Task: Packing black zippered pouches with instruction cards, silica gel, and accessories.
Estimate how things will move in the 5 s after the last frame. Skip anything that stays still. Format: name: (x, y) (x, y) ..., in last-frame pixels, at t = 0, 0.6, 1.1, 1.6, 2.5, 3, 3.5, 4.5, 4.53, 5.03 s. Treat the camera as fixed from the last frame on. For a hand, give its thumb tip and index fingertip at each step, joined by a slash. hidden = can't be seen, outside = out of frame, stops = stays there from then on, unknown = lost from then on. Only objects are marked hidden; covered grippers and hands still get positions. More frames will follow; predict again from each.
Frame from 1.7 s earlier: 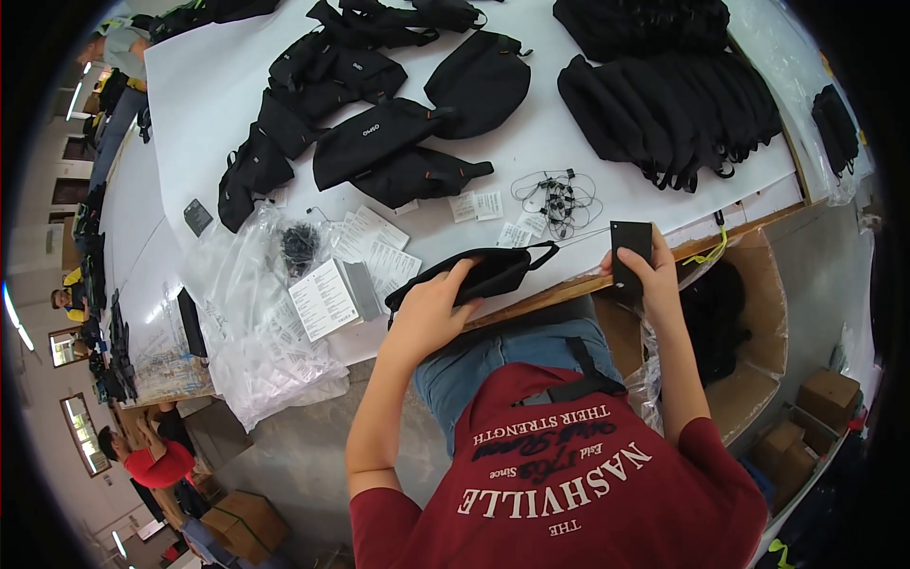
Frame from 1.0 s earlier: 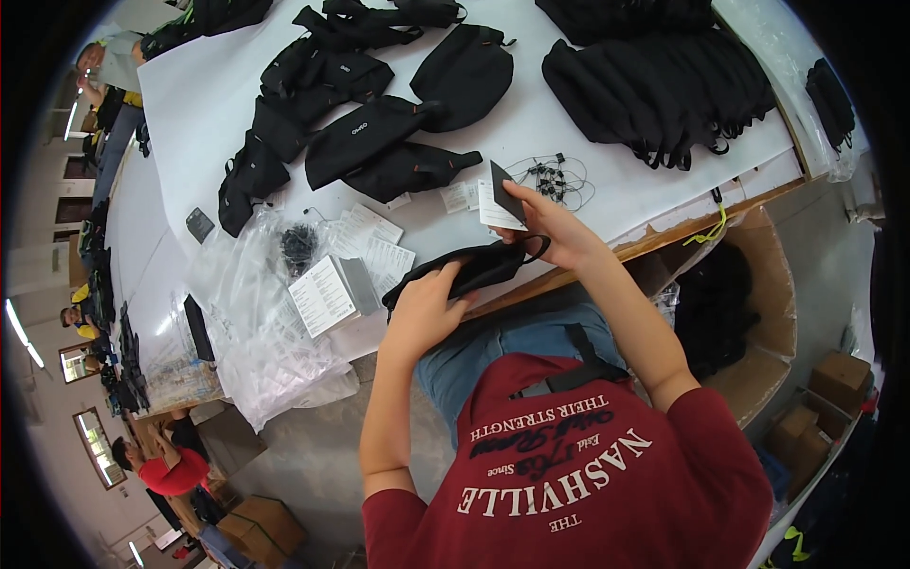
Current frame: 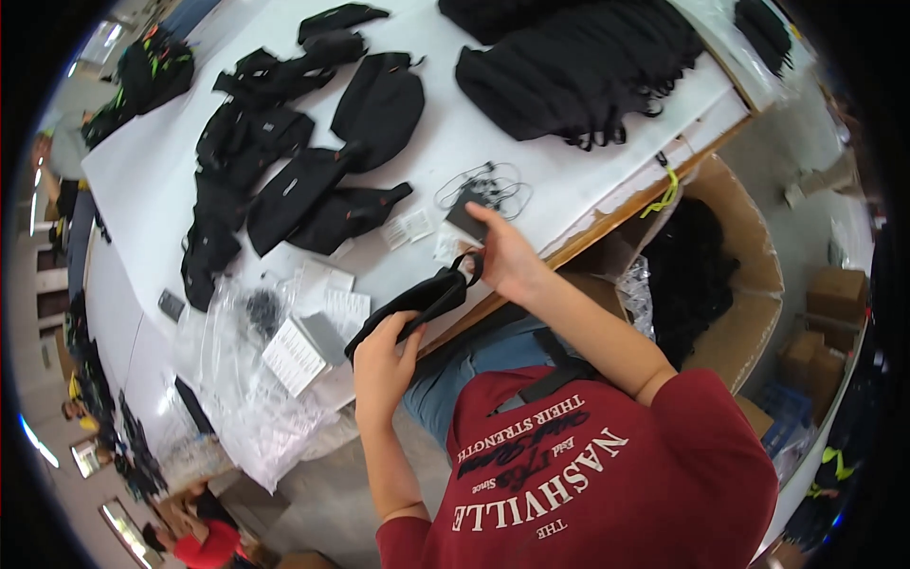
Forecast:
black zippered pouch: (415, 307) (415, 321) (396, 325) (417, 316) (373, 327) (363, 341) (412, 323) (421, 328) (409, 332) (365, 340)
white silica gel packet: (397, 233) (397, 233) (397, 233) (398, 235) (368, 321) hidden hidden hidden hidden hidden
left hand: (422, 328)/(414, 316) (417, 346)/(412, 339) (419, 347)/(410, 330) (407, 243)/(398, 216) (356, 359)/(304, 355) (336, 353)/(342, 327) (402, 325)/(393, 293) (397, 309)/(411, 292) (391, 314)/(405, 297) (344, 315)/(357, 323)
right hand: (470, 204)/(453, 219) (452, 214)/(447, 217) (428, 333)/(435, 305) (463, 317)/(465, 301) (434, 325)/(425, 307) (443, 278)/(438, 279) (453, 251)/(440, 263) (437, 301)/(446, 289) (432, 310)/(441, 299) (439, 390)/(440, 379)

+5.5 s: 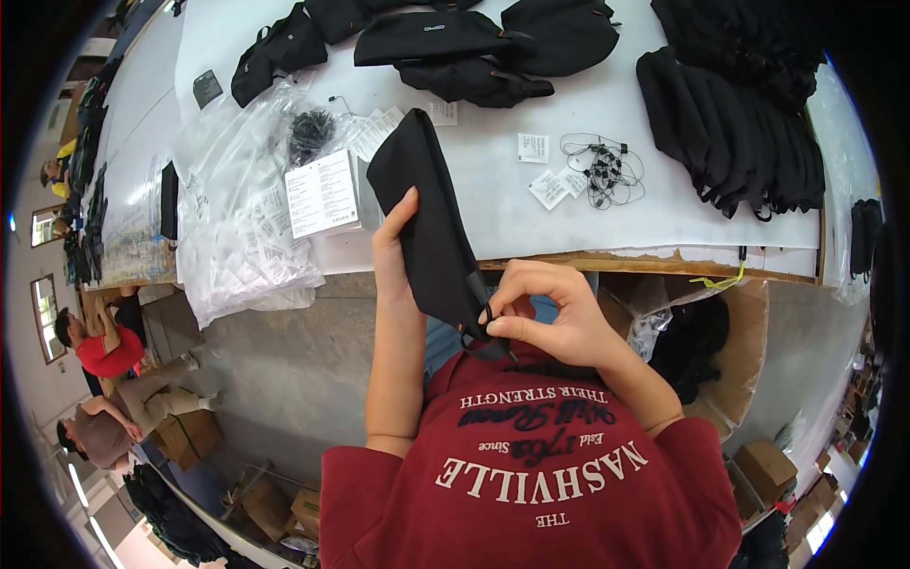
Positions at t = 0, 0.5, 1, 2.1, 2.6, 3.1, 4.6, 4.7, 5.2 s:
black zippered pouch: (429, 228) (416, 231) (416, 234) (382, 243) (389, 235) (450, 194) (804, 110) (822, 122) (775, 90)
left hand: (410, 183)/(424, 201) (395, 192)/(407, 213) (395, 198)/(412, 207) (322, 210)/(349, 222) (356, 204)/(371, 226) (415, 201)/(442, 182) (449, 243)/(472, 240) (449, 244)/(472, 242) (489, 262)/(506, 256)
right hand: (491, 330)/(496, 318) (483, 337)/(489, 332) (469, 337)/(473, 327) (505, 333)/(490, 309) (495, 335)/(493, 326) (513, 272)/(462, 244) (804, 159)/(824, 149) (813, 165)/(834, 160) (778, 133)/(798, 124)

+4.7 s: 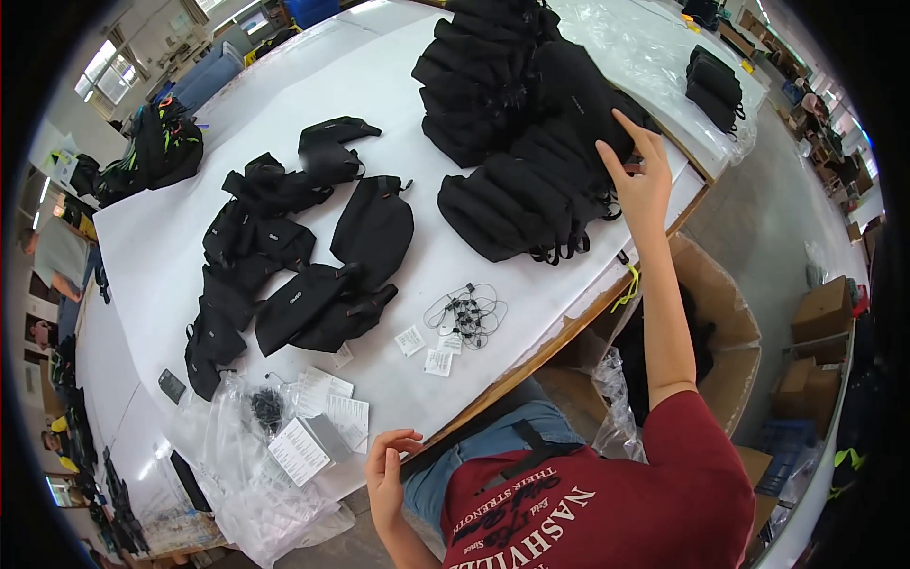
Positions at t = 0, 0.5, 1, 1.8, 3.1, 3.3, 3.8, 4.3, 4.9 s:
black zippered pouch: (580, 97) (531, 123) (554, 82) (467, 200) stops
black and white instruction card tag: (299, 451) (299, 451) (299, 451) (299, 451) (304, 458) (325, 478) (344, 469) (362, 453) (399, 432)
black tag string fastener: hidden hidden hidden hidden hidden hidden hidden (388, 293) (399, 407)
left hand: (393, 446)/(409, 433) (428, 439)/(440, 427) (449, 435)/(456, 423) (408, 443)/(411, 434) (289, 464)/(282, 467) (308, 469)/(301, 466) (343, 459)/(340, 447) (381, 450)/(361, 430) (403, 420)/(395, 422)
right hand: (599, 146)/(612, 116) (557, 158)/(564, 131) (576, 122)/(588, 93) (485, 294)/(480, 275) (436, 317)/(435, 312) (448, 338)/(443, 336) (468, 349)/(462, 346) (395, 302)/(393, 290) (411, 415)/(396, 388)

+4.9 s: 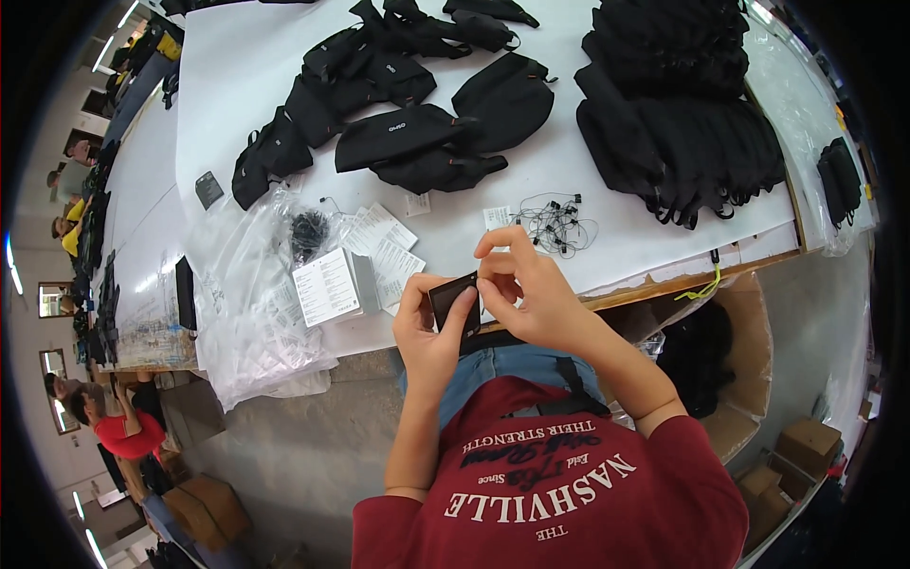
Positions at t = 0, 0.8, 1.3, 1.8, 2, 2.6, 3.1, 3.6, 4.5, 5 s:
black and white instruction card tag: (455, 304) (480, 335) (502, 291) (480, 246) (491, 258) (475, 241) (487, 254) (508, 266) hidden hidden
black tag string fastener: (476, 275) (489, 300) (512, 290) (463, 274) (460, 288) (482, 272) (478, 295) hidden hidden hidden
black zippered pouch: (424, 172) (424, 172) (426, 174) (425, 233) (423, 241) (419, 231) (419, 231) (443, 252) (531, 334) (477, 337)
left hand: (470, 292)/(458, 291) (480, 301)/(484, 300) (463, 179)/(461, 168) (449, 290)/(443, 282) (452, 302)/(445, 292) (451, 301)/(447, 294) (477, 309)/(473, 306) (514, 350)/(509, 342) (487, 329)/(486, 311) (461, 366)/(449, 354)
right hand: (484, 289)/(484, 253) (497, 305)/(502, 298) (513, 298)/(520, 302) (476, 278)/(478, 274) (468, 296)/(468, 289) (504, 269)/(507, 261) (489, 294)/(485, 281) (522, 246)/(519, 235) (519, 309)/(524, 305) (466, 321)/(470, 317)

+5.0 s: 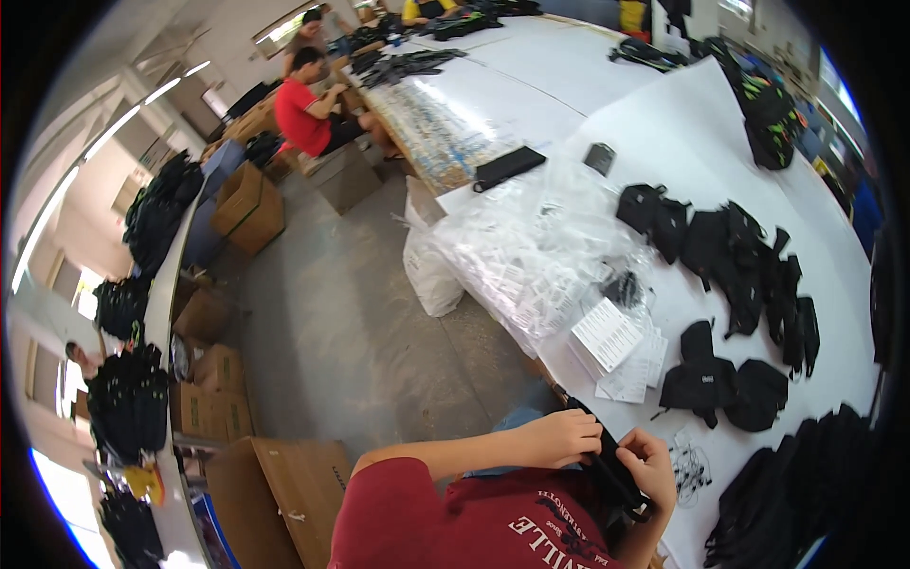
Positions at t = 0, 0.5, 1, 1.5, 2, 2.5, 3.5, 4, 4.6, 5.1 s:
black and white instruction card tag: hidden hidden hidden (671, 416) (712, 410) (697, 406) hidden hidden hidden hidden
black zippered pouch: (609, 467) (603, 450) (554, 442) (549, 411) (574, 465) (563, 471) (590, 469) (579, 476) (584, 475) (626, 484)
left hand: (585, 466)/(594, 453) (574, 448)/(581, 436) (549, 443)/(558, 427) (540, 417)/(541, 395) (559, 486)/(580, 459) (549, 489)/(562, 464) (568, 482)/(570, 468) (569, 489)/(565, 476) (587, 480)/(600, 467) (666, 434)/(683, 425)
right hand: (619, 453)/(623, 454) (604, 418)/(602, 421) (609, 439)/(610, 435) (669, 440)/(675, 429) (713, 405)/(702, 402) (704, 403)/(696, 391) (596, 457)/(598, 453) (578, 469)/(583, 463) (591, 484)/(596, 481) (619, 511)/(621, 513)

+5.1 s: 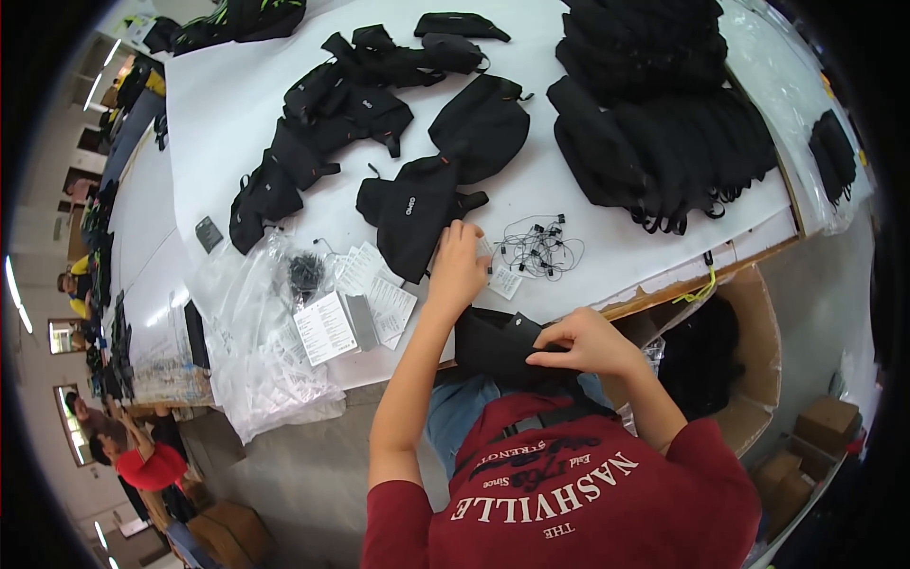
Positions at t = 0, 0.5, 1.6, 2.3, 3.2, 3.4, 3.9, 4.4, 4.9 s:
black zippered pouch: (505, 346) (473, 300) (414, 326) (481, 273) (470, 198) (460, 195) (503, 197) (466, 297) (481, 372)
left hand: (483, 258)/(478, 236) (460, 306)/(421, 274) (406, 337)/(404, 315) (469, 272)/(470, 247) (476, 145)/(501, 145) (467, 143)/(498, 149) (466, 153)/(498, 159) (411, 273)/(384, 218) (416, 356)/(409, 333)
right hand: (534, 364)/(543, 355) (516, 337)/(524, 326) (479, 313)/(476, 320) (519, 213)/(528, 205) (497, 202)/(504, 197) (482, 205)/(488, 199) (499, 240)/(535, 176) (500, 336)/(499, 294) (536, 358)/(532, 341)

